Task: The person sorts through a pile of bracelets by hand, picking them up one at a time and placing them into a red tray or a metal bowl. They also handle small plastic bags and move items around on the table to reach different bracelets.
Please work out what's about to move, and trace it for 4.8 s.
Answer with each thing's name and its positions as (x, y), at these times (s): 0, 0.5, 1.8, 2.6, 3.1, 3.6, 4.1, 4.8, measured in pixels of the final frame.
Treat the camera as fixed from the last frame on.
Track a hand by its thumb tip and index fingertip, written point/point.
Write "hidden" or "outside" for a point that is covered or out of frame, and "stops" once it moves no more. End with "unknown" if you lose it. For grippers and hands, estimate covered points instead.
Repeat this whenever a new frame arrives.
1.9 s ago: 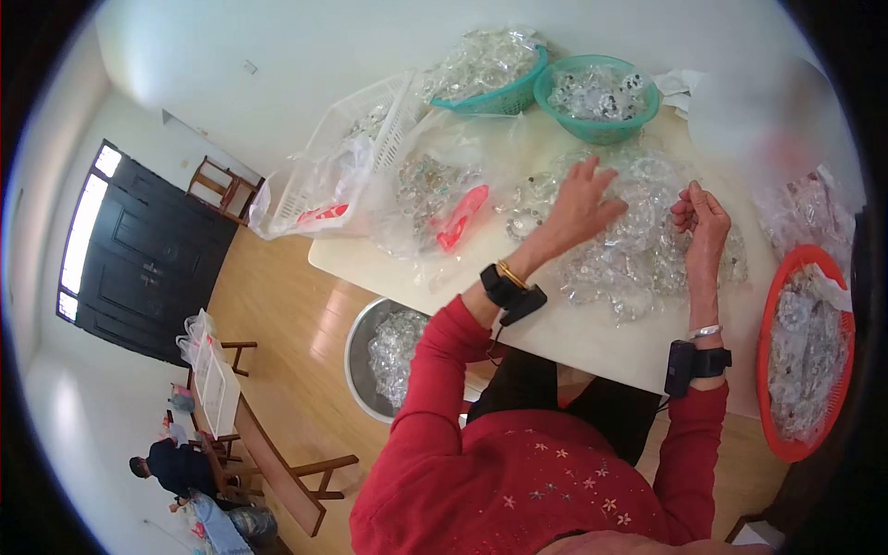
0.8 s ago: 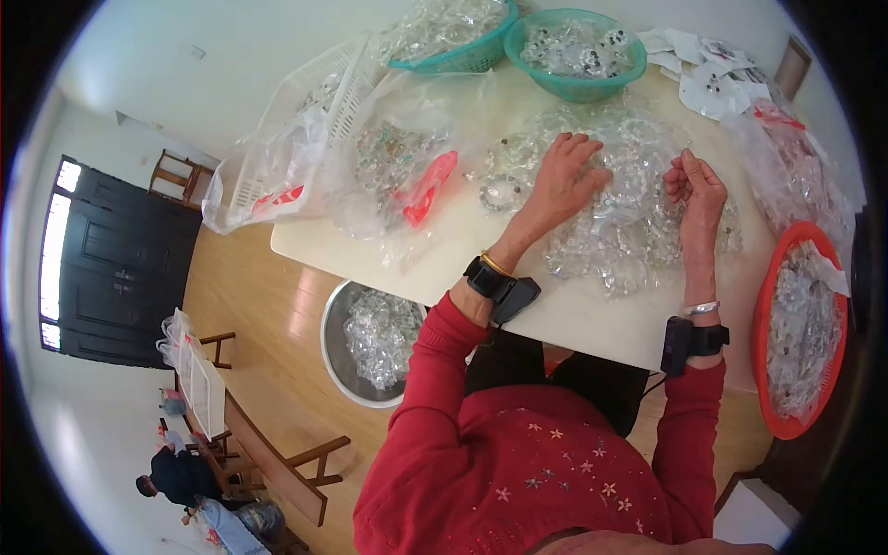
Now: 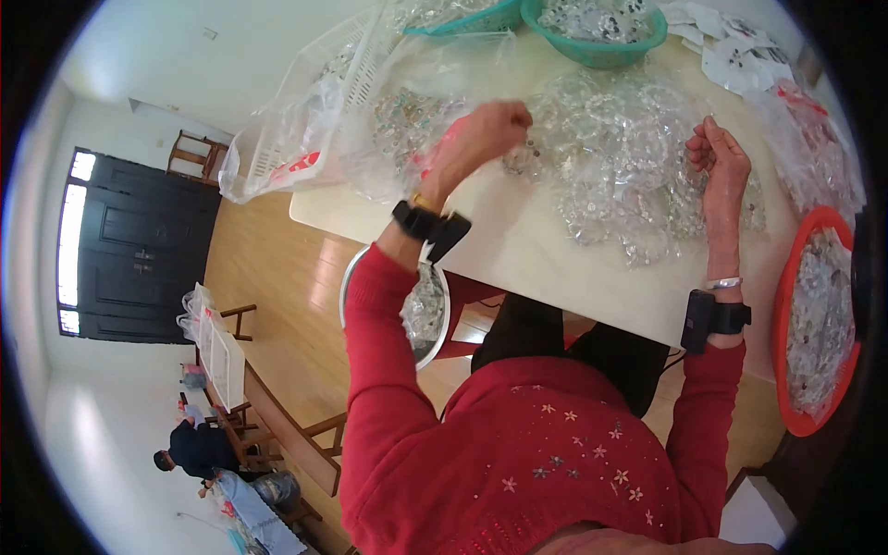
bagged bracelet with dark beads: (523, 158) (514, 148) (607, 180) (588, 204) (519, 178) hidden hidden hidden
left hand: (523, 138)/(525, 124) (516, 152)/(506, 128) (591, 183)/(600, 177) (571, 207)/(578, 194) (523, 160)/(524, 162) (415, 21)/(407, 10) (629, 259)/(653, 220) (572, 143)/(591, 123)
right hand: (709, 119)/(699, 130) (710, 119)/(699, 129) (633, 168)/(629, 174) (617, 184)/(606, 176) (662, 209)/(650, 216) (731, 253)/(721, 252) (740, 249)/(758, 226) (743, 255)/(754, 239)

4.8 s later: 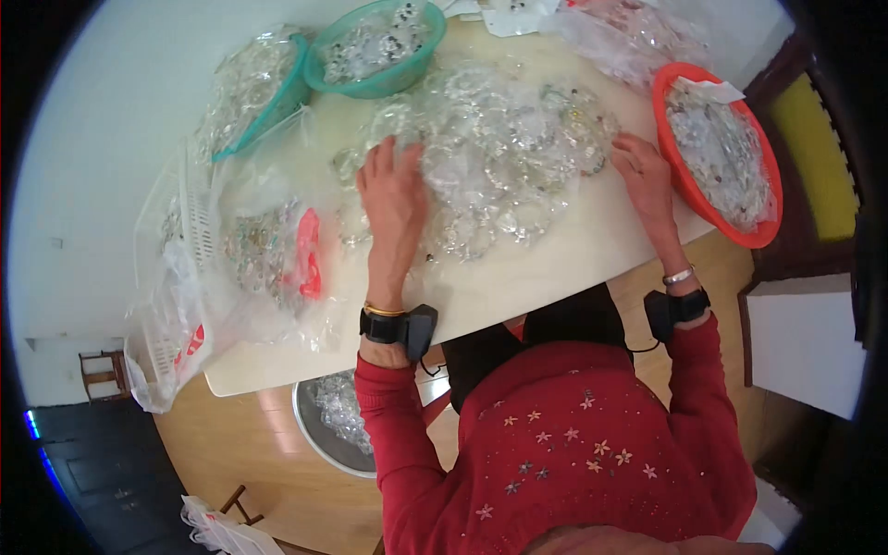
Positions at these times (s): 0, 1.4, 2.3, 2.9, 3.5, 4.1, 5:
bagged bracelet with mixed beads: hidden (461, 161) (592, 152) (608, 148) (536, 231) (278, 273) hidden
left hand: (411, 178)/(418, 148) (451, 181)/(459, 176) (390, 167)/(376, 147) (413, 165)/(419, 154) (524, 240)/(529, 241) (301, 268)/(311, 262) (411, 297)/(407, 286)
right hand: (617, 161)/(618, 141) (479, 148)/(473, 135) (596, 154)/(597, 138) (636, 127)/(629, 117) (529, 189)/(525, 195) (583, 190)/(577, 194) (598, 223)/(599, 222)

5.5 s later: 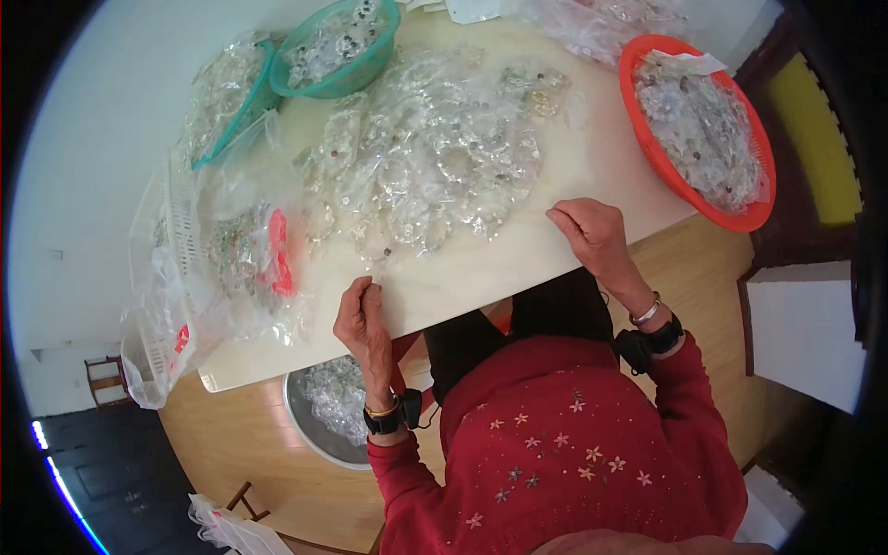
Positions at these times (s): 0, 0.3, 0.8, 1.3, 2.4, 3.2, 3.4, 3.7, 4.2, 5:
bagged pink bead bracelet: hidden hidden hidden hidden hidden hidden hidden (510, 100) (490, 90) (454, 93)
left hand: (372, 290)/(368, 280) (371, 290)/(368, 279) (372, 291)/(368, 280) (371, 291)/(366, 281) (374, 291)/(370, 283) (368, 289)/(364, 281) (368, 291)/(363, 283) (368, 292)/(363, 283) (363, 288)/(359, 278) (442, 110)/(446, 107)
right hand: (555, 214)/(562, 212) (557, 213)/(564, 211) (549, 116)/(554, 100) (554, 107)/(560, 103) (565, 90)/(565, 91) (489, 118)/(502, 71) (498, 111)/(508, 69) (507, 102)/(510, 80) (485, 67)/(491, 64) (464, 54)/(457, 55)

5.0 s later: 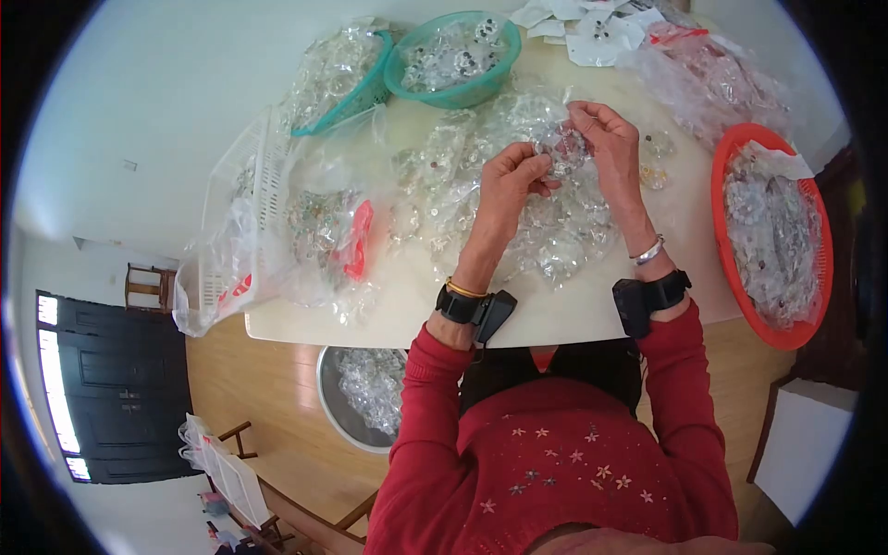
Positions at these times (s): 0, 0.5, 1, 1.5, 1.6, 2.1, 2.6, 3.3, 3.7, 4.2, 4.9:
bagged pink bead bracelet: (559, 146) (512, 113) hidden hidden hidden hidden hidden hidden hidden hidden hidden
bagged clear bracelet with dark accents: hidden hidden hidden (460, 126) (460, 126) (461, 145) (465, 151) hidden hidden hidden hidden
bagged clear bead bracelet: hidden hidden hidden hidden hidden hidden hidden hidden (469, 126) (484, 79) hidden
left hand: (544, 159)/(548, 157) (508, 122)/(511, 125) (503, 141)/(487, 119) (486, 171)/(470, 140) (492, 173)/(481, 141) (468, 156)/(458, 130) (462, 153)/(455, 130) (431, 79)/(439, 74) (462, 106)/(449, 99) (482, 76)/(483, 55) (549, 94)/(547, 91)
right hand: (577, 111)/(570, 108) (585, 106)/(574, 123) (591, 105)/(582, 121) (561, 144)/(564, 119) (556, 152)/(555, 125) (578, 140)/(572, 128) (582, 138)/(574, 130) stops

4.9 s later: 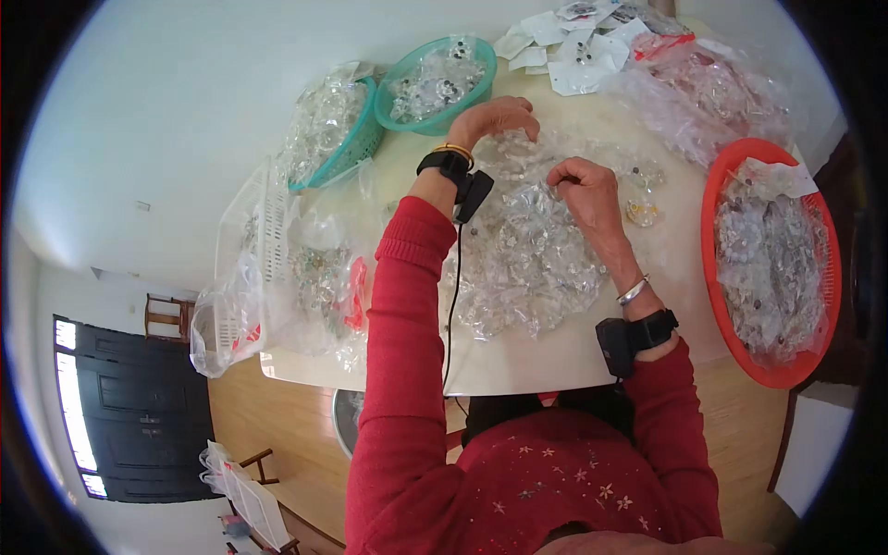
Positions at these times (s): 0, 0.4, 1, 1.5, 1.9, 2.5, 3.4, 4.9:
bagged clear bead bracelet: (516, 144) (502, 136) (507, 221) (507, 221) (507, 221) hidden hidden hidden
left hand: (529, 134)/(528, 130) (500, 124)/(486, 105) (479, 286)/(493, 267) (463, 180)/(457, 160) (458, 171)/(455, 157) (552, 130)/(546, 118) (428, 203)/(425, 203) (461, 359)/(456, 340)
right hand: (566, 186)/(556, 179) (562, 186)/(553, 180) (568, 184)/(554, 175) (567, 183)/(554, 175) (567, 183)/(553, 176) (569, 184)/(555, 177) (576, 157)/(568, 145) (440, 207)/(450, 214)

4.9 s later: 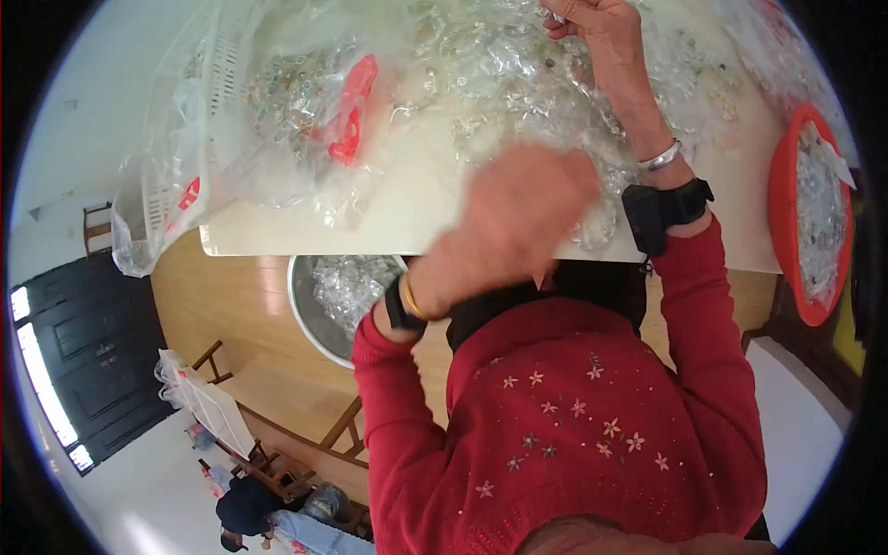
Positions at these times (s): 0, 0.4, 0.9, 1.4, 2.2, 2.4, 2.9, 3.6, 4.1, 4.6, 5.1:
large clear plastic bag with red print: (312, 97) (312, 97) (312, 97) (312, 97) (312, 97) (312, 97) (294, 93) (279, 89) (280, 95) (302, 79) (342, 71)
small clear bracelet packet: (549, 14) outside (536, 8) outside outside outside (544, 3) hidden hidden hidden hidden
bagged crystal bracelet: (594, 225) (559, 237) (439, 178) (461, 196) outside outside hidden hidden hidden hidden hidden
left hand: (577, 200)/(584, 169) (541, 272)/(554, 250) (424, 183)/(430, 164) (421, 180)/(423, 165) outside outside (376, 30)/(376, 22) (312, 6)/(315, 10) (315, 5)/(302, 13) outside outside
right hand: outside/(560, 7) outside/(549, 6) (544, 0)/outside (546, 4)/outside outside outside/(562, 3) stops

